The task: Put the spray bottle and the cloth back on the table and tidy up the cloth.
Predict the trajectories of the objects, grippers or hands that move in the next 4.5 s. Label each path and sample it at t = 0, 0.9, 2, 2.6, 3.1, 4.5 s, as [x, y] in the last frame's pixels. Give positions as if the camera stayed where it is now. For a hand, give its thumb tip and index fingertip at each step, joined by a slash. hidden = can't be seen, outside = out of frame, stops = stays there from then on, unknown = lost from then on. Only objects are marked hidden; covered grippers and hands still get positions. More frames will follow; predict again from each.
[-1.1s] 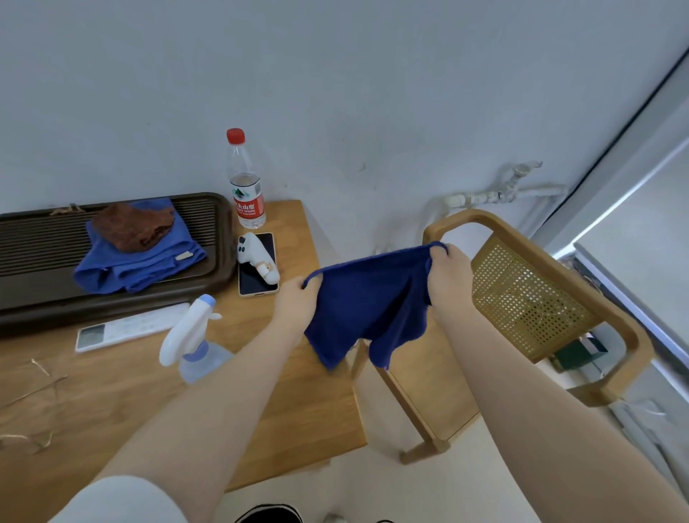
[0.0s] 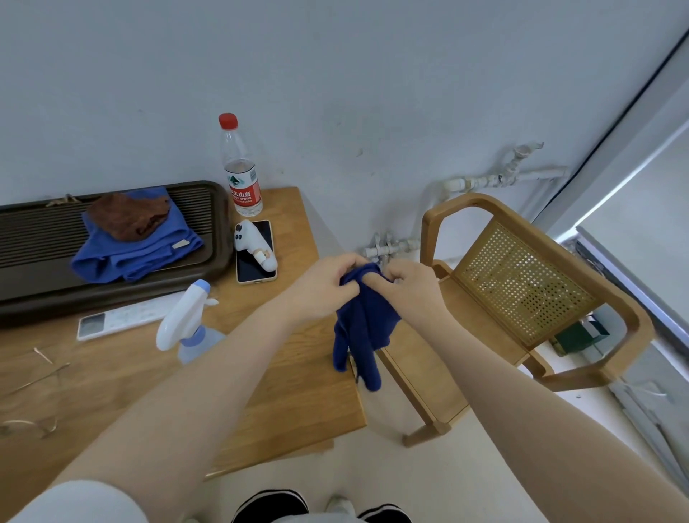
dark blue cloth: [362, 318] [328, 292] [321, 339] [325, 343] [311, 347] [177, 349]
white and blue spray bottle: [193, 332] [193, 332] [193, 332] [193, 332] [193, 332] [98, 337]
left hand: [358, 281]/[375, 272] [317, 238]/[327, 246] [308, 329]/[307, 324] [305, 319]/[309, 317] [275, 299]/[292, 286] [131, 325]/[83, 343]
right hand: [364, 272]/[387, 291] [375, 257]/[387, 266] [340, 332]/[341, 326] [341, 328]/[341, 335] [306, 367]/[287, 338] [167, 360]/[172, 324]

